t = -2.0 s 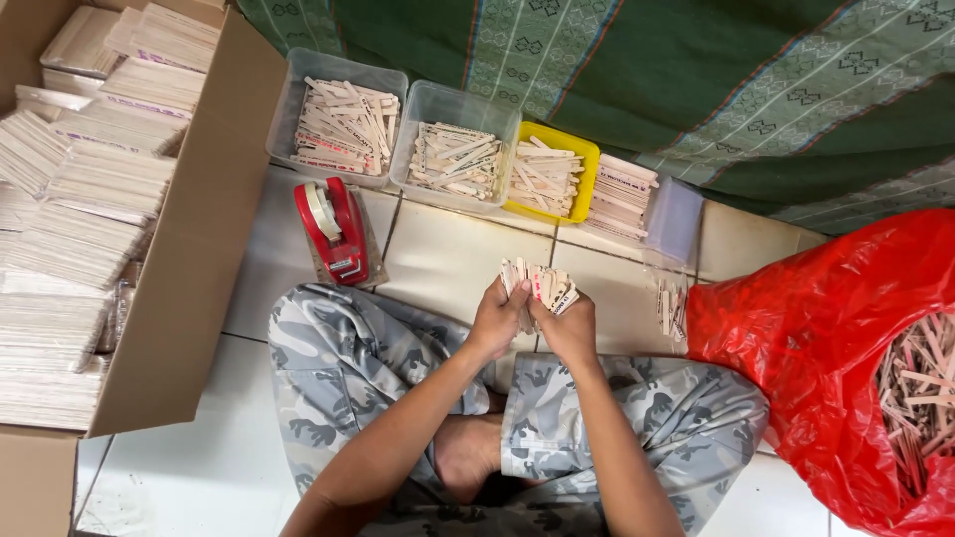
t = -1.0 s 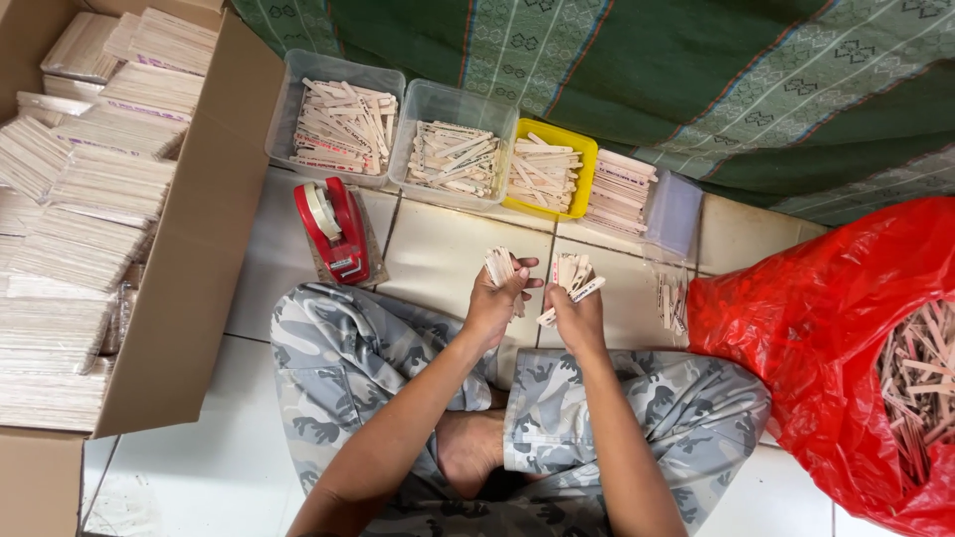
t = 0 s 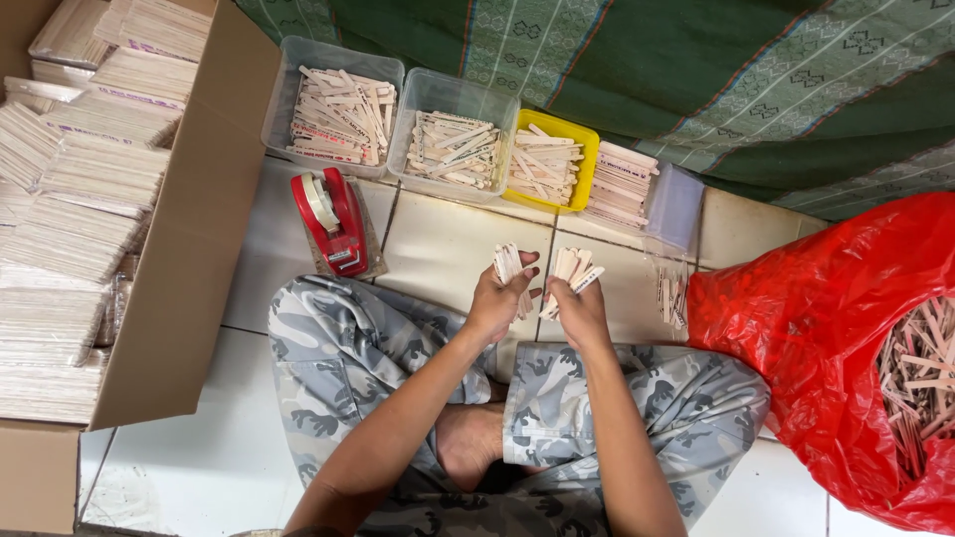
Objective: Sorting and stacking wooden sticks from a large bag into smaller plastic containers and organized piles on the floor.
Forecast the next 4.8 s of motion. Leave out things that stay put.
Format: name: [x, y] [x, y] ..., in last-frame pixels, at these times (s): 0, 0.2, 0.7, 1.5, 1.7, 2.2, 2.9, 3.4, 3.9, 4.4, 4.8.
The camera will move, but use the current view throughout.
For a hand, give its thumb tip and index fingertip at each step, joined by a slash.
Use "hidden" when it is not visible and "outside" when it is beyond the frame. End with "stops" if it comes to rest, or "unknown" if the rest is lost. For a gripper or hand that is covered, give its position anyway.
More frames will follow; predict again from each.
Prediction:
bundle of plain wooden sticks: [512, 273] [521, 278] [515, 275] [512, 277] [511, 273] [507, 266] [506, 266] [506, 266] [505, 266] [501, 264] [493, 263]
bunch of printed wooden sticks: [571, 277] [575, 273] [567, 277] [566, 280] [561, 278] [553, 277] [542, 280] [548, 282] [546, 279] [545, 279] [570, 276]
left hand: [530, 270]/[531, 257] [541, 280]/[544, 265] [536, 268]/[540, 263] [534, 271]/[538, 268] [528, 274]/[532, 277] [530, 264]/[523, 260] [532, 274]/[522, 257] [536, 277]/[523, 256] [533, 273]/[518, 255] [527, 271]/[514, 260] [519, 260]/[506, 243]
right hand: [551, 280]/[556, 271] [542, 271]/[559, 264] [537, 278]/[538, 267] [538, 273]/[545, 264] [536, 274]/[540, 269] [537, 276]/[541, 265] [526, 287]/[540, 276] [531, 286]/[539, 279] [536, 283]/[542, 273] [531, 282]/[542, 272] [554, 279]/[555, 279]

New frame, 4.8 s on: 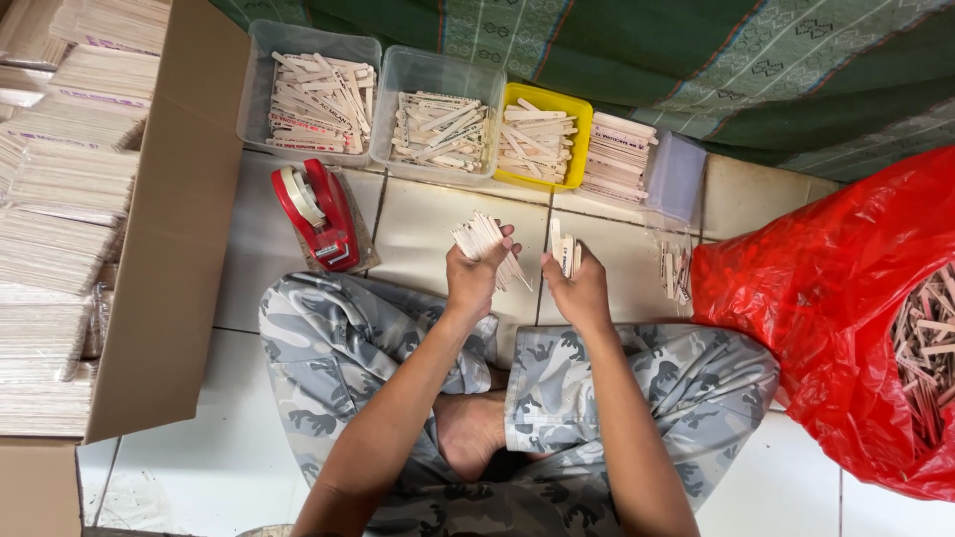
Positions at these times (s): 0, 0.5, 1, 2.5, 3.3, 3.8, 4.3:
bunch of printed wooden sticks: [566, 254] [558, 264] [588, 265] [602, 247] [603, 265] stops
left hand: [512, 240]/[497, 223] [493, 234]/[477, 218] [498, 235]/[483, 223] [521, 249]/[517, 232] [538, 276]/[538, 269] [519, 236]/[513, 224] [505, 231]/[510, 228]
right hand: [549, 258]/[551, 257] [542, 278]/[541, 290] [568, 274]/[576, 268] [595, 256]/[605, 255] [479, 234]/[496, 217] [516, 264]/[527, 240] [499, 280]/[507, 253]

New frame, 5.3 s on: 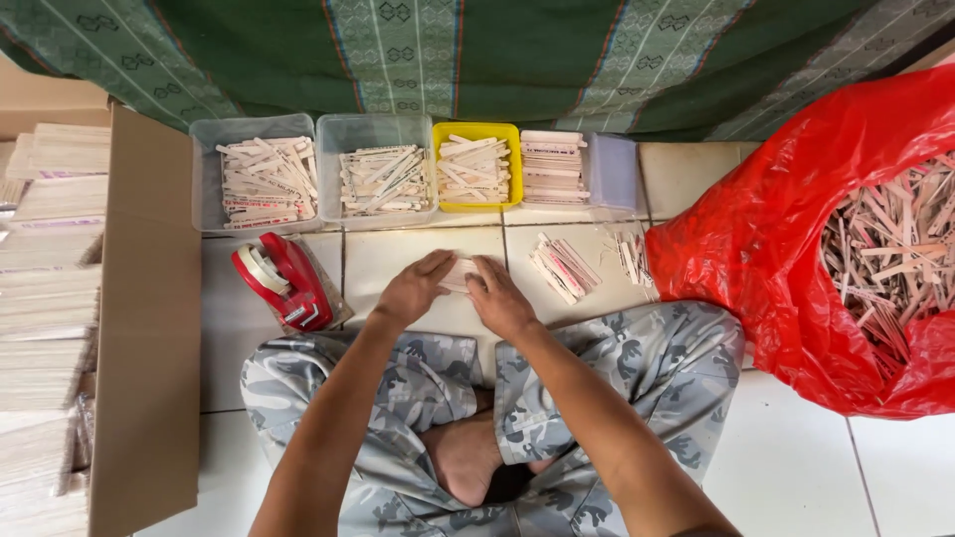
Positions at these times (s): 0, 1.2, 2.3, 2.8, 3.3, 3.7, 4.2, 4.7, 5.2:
bundle of plain wooden sticks: [458, 276] [475, 257] [475, 271] [468, 266] [469, 266] [471, 266] [469, 269] stops
clear plastic sleeve: hidden hidden hidden [407, 130] [409, 219] [410, 271] [396, 261] [388, 262] [401, 256]
left hand: [449, 291]/[455, 259] [620, 220]/[623, 211] [534, 135]/[510, 142] [445, 151]/[438, 160] [428, 277]/[424, 281] [424, 275]/[423, 273] [433, 277]/[424, 282] [415, 280]/[419, 264] [433, 279]/[421, 276]

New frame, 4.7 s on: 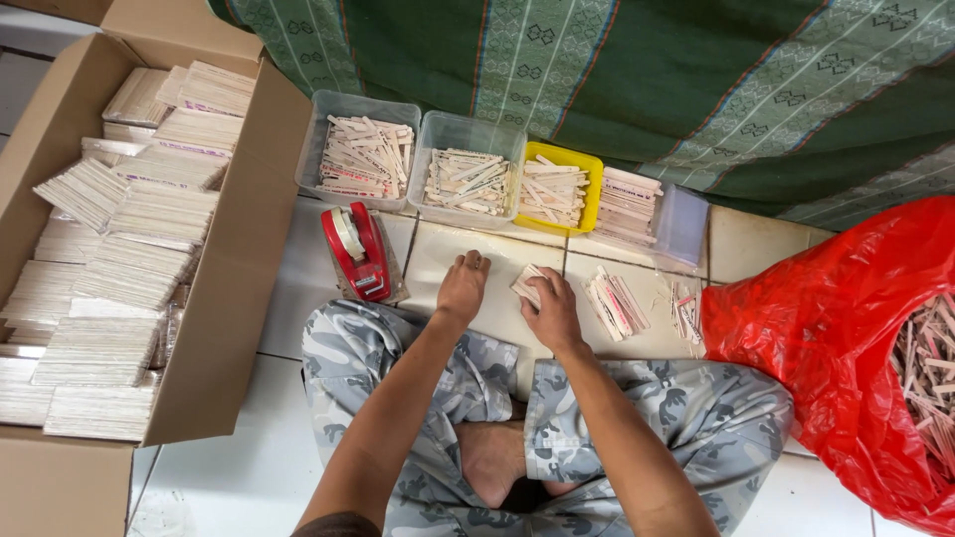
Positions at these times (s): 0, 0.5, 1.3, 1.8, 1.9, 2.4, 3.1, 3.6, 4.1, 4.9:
bundle of plain wooden sticks: [531, 285] [532, 287] [529, 291] [521, 294] [519, 292] [518, 290] [512, 284] [512, 291] [511, 296] [501, 287]
clear plastic sleeve: [455, 257] [471, 254] [464, 263] [472, 262] [474, 257] [477, 258] [495, 274] [506, 287] [512, 295] [503, 287]
left hand: [476, 280]/[482, 266] [494, 283]/[483, 278] [492, 286]/[488, 271] [483, 289]/[490, 286] [485, 290]/[496, 288] [482, 296]/[496, 295] [486, 290]/[499, 271] [497, 307]/[504, 278] [499, 315]/[508, 274] [491, 308]/[498, 275]
right hand: [522, 299]/[526, 283] [522, 302]/[526, 286] [519, 306]/[526, 288] [510, 310]/[523, 294] [510, 311]/[522, 292] [511, 305]/[519, 288] [505, 301]/[512, 283] [509, 313]/[513, 291] [526, 320]/[524, 299] [519, 285]/[533, 263]

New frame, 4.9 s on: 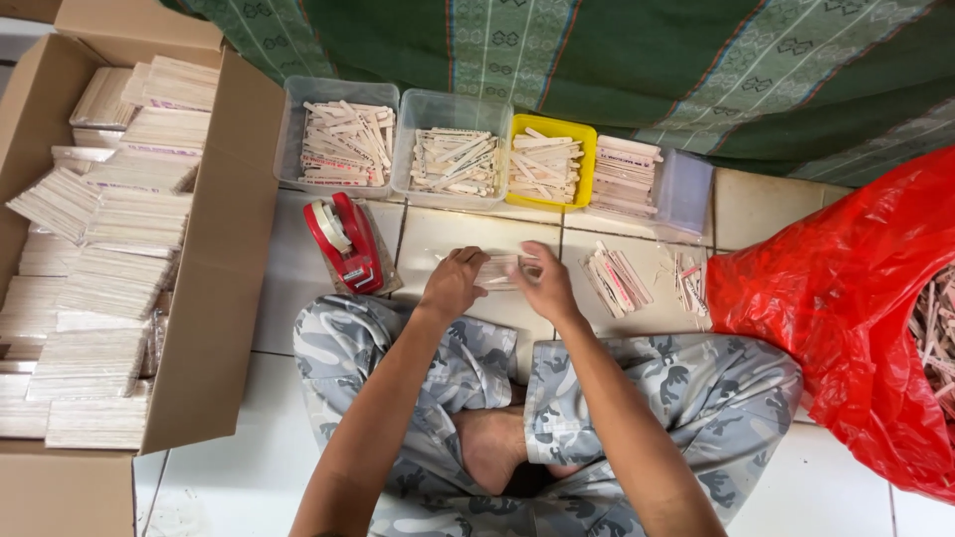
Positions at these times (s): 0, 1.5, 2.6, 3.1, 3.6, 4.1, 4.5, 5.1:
bundle of plain wooden sticks: [489, 272] [479, 265] [456, 255] [456, 255] [456, 255] [456, 255] [458, 255] [464, 266]
clear plastic sleeve: [492, 272] [488, 268] [461, 254] [461, 254] [461, 254] [461, 254] [464, 255] [470, 267]
few wooden sticks: hidden [606, 264] [512, 287] [508, 273] [504, 268] [510, 271] [528, 259] [506, 268]
left hand: [482, 293]/[487, 258] [484, 286]/[490, 252] [508, 269]/[524, 265] [512, 269]/[528, 266] [513, 267]/[515, 251] [504, 263]/[506, 250] [473, 284]/[475, 241] [471, 287]/[481, 246]
right hand: [509, 268]/[523, 244] [611, 280]/[618, 275] [517, 287]/[511, 282] [517, 286]/[519, 283] [517, 284]/[512, 284] [512, 285]/[507, 280] [533, 266]/[532, 261] [510, 277]/[508, 268]

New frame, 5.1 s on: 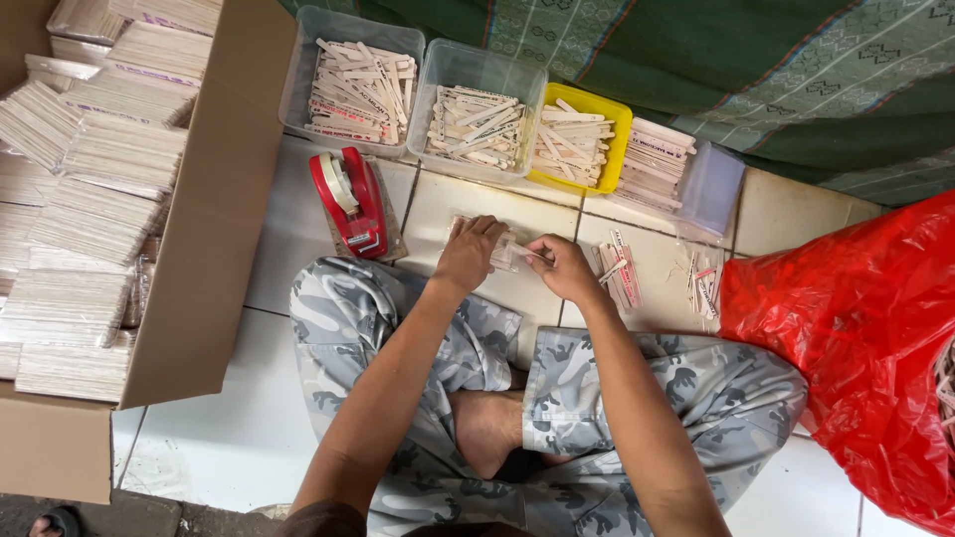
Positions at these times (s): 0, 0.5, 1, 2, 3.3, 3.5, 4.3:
single wooden stick: hidden hidden hidden [621, 274] [528, 247] [525, 248] [542, 267]
left hand: [489, 268]/[504, 226] [496, 274]/[507, 233] [523, 282]/[521, 232] [530, 274]/[514, 225] [532, 249]/[535, 237] [521, 246]/[513, 218] [496, 276]/[513, 235]
right hand: [530, 261]/[528, 251] [532, 245]/[525, 240] [536, 248]/[533, 242] [621, 282]/[638, 281] [537, 263]/[525, 266] [532, 264]/[528, 251] [546, 277]/[541, 267]

